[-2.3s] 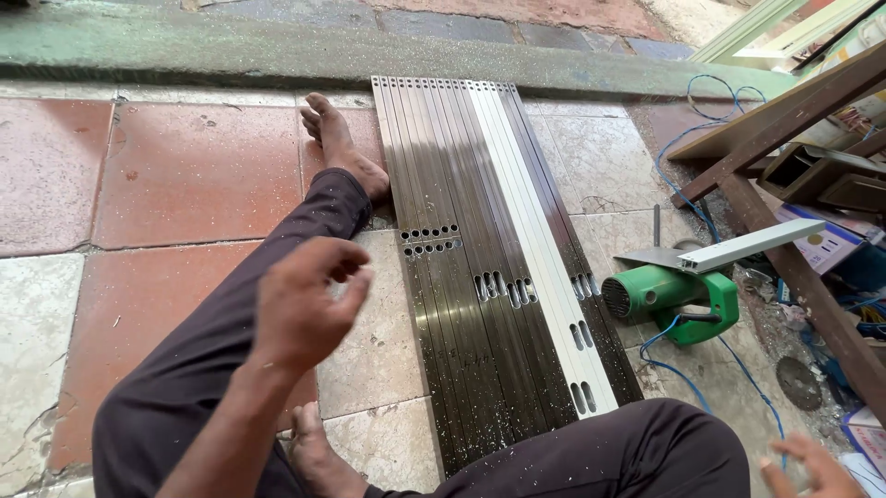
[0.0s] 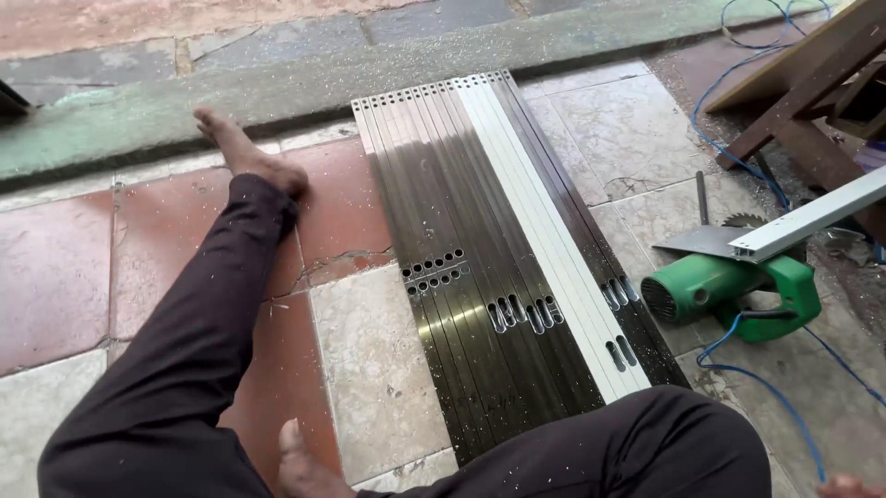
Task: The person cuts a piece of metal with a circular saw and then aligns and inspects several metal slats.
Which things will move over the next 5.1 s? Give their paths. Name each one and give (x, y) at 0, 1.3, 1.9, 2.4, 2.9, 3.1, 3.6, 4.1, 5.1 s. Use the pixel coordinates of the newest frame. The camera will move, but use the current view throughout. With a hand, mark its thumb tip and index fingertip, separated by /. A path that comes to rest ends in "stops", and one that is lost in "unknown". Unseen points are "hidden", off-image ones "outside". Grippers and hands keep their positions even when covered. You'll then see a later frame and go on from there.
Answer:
green circular saw: (734, 286) (568, 241) (548, 249) (544, 244) (544, 241) stops
white aluminium bar: (814, 217) (495, 335) (469, 335) (454, 327) stops
left hand: (257, 99)/(199, 124) (212, 153)/(222, 167) (282, 173)/(190, 153) (271, 182)/(174, 165) (290, 273)/(212, 267) (286, 289)/(207, 284) (285, 307)/(208, 304) (290, 309)/(218, 306) (277, 308)/(208, 303)
right hand: (837, 433)/(830, 465) (590, 249)/(583, 177) (559, 184)/(535, 220) (552, 171)/(531, 211) (553, 167)/(538, 209) (548, 168)/(531, 210) (551, 169)/(536, 211) (547, 169)/(534, 210) (545, 163)/(529, 206)

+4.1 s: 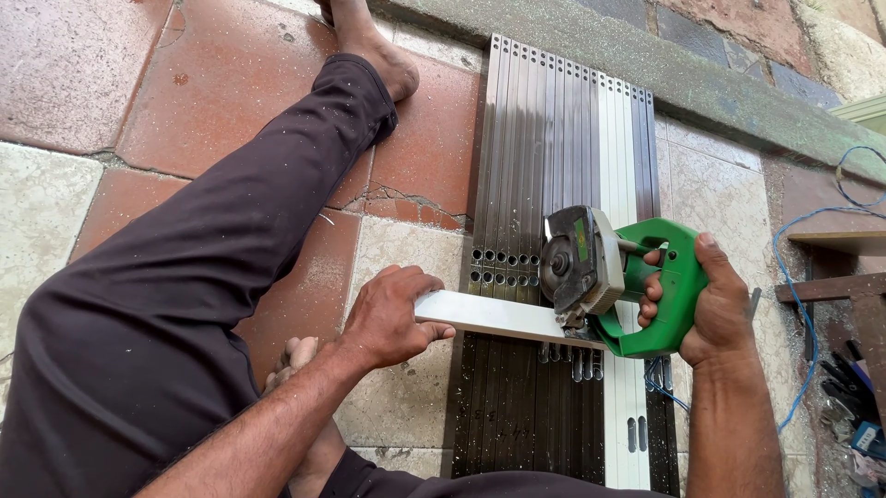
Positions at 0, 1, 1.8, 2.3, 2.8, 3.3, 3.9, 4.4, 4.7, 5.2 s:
left hand: (326, 196)/(253, 145) (316, 187)/(247, 135) (303, 185)/(238, 132) (296, 182)/(233, 130) (282, 178)/(219, 124) (266, 170)/(199, 109) (258, 175)/(199, 118) unknown
right hand: (711, 233)/(656, 259) (713, 226)/(655, 253) (699, 229)/(648, 257) (698, 228)/(646, 256) (702, 224)/(648, 252) (694, 228)/(642, 256) (693, 228)/(644, 257) (690, 229)/(639, 255) (701, 221)/(647, 249) (692, 228)/(637, 256)

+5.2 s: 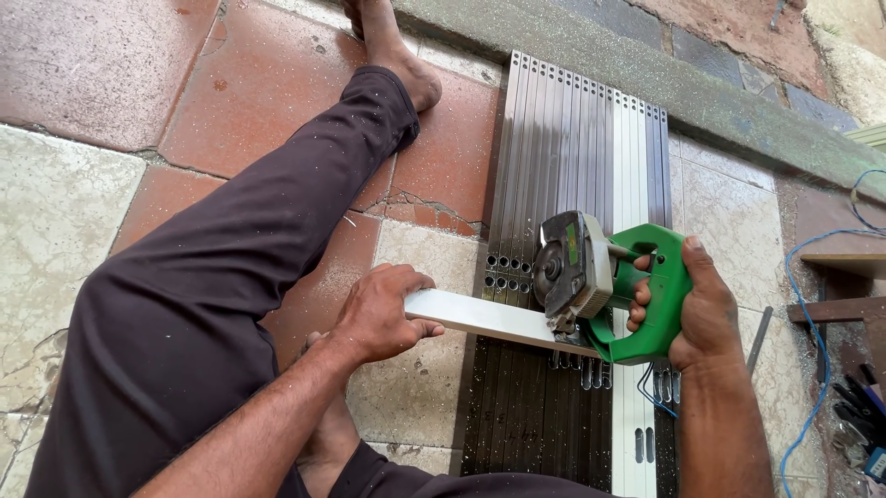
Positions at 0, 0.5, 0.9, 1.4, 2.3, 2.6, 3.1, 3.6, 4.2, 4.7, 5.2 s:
green circular saw: (611, 288) (608, 287) (608, 287) (609, 287) (603, 286) (602, 288) (601, 284) (596, 285) stops
left hand: (444, 335)/(430, 290) (442, 335)/(426, 293) (441, 335)/(425, 294) (442, 338)/(426, 297) (438, 338)/(423, 297) (438, 337)/(422, 298) (434, 334)/(419, 297) (430, 335)/(414, 298) stops
right hand: (699, 238)/(645, 265) (694, 238)/(646, 266) (692, 239)/(641, 265) (692, 235)/(642, 260) (686, 237)/(637, 264) (686, 240)/(636, 267) (685, 227)/(635, 256) (679, 232)/(632, 262) stops

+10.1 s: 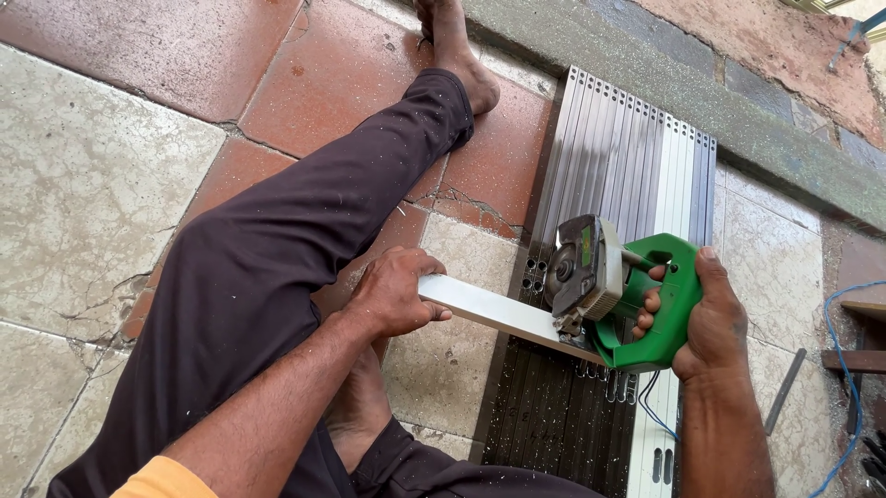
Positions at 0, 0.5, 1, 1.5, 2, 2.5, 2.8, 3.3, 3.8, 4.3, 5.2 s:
left hand: (450, 319)/(439, 280) (448, 319)/(440, 280) (450, 319)/(438, 278) (443, 320)/(433, 278) (441, 317)/(430, 276) (439, 317)/(430, 274) (437, 316)/(429, 274) stops
right hand: (713, 248)/(661, 273) (711, 252)/(662, 276) (716, 248)/(658, 270) (709, 246)/(653, 270) (703, 245)/(655, 271) (700, 248)/(647, 271) (700, 250)/(647, 271) (699, 246)/(646, 269) (698, 246)/(649, 271) (691, 247)/(643, 270) (697, 247)/(642, 268)

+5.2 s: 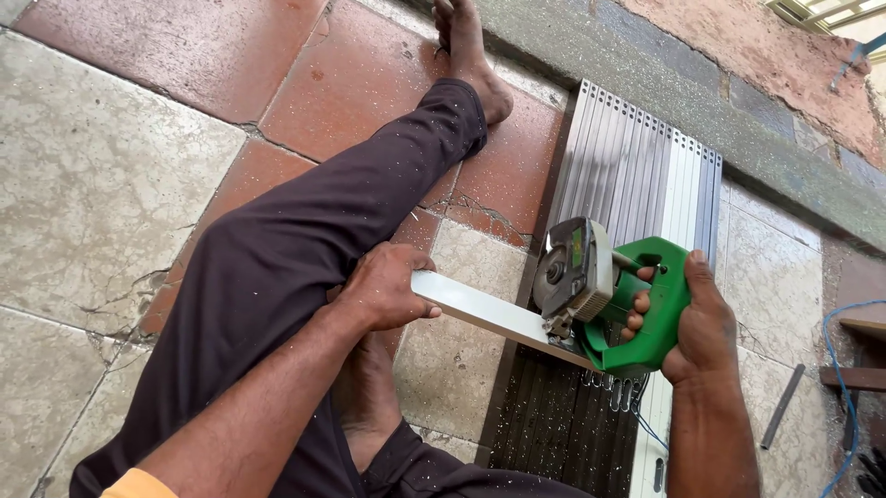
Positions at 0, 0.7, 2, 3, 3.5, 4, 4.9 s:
green circular saw: (611, 295) (610, 295) (840, 385) outside outside outside outside
white aluminium bar: (496, 315) (494, 315) (736, 266) outside outside stops
left hand: (437, 316)/(429, 280) (436, 317)/(429, 277) (480, 285)/(479, 260) (531, 393)/(542, 373) (666, 358)/(673, 325) (562, 268)/(556, 256) (565, 280)/(562, 277)
right hand: (704, 254)/(648, 275) (702, 256)/(651, 279) (872, 405)/(863, 394) outside outside outside outside

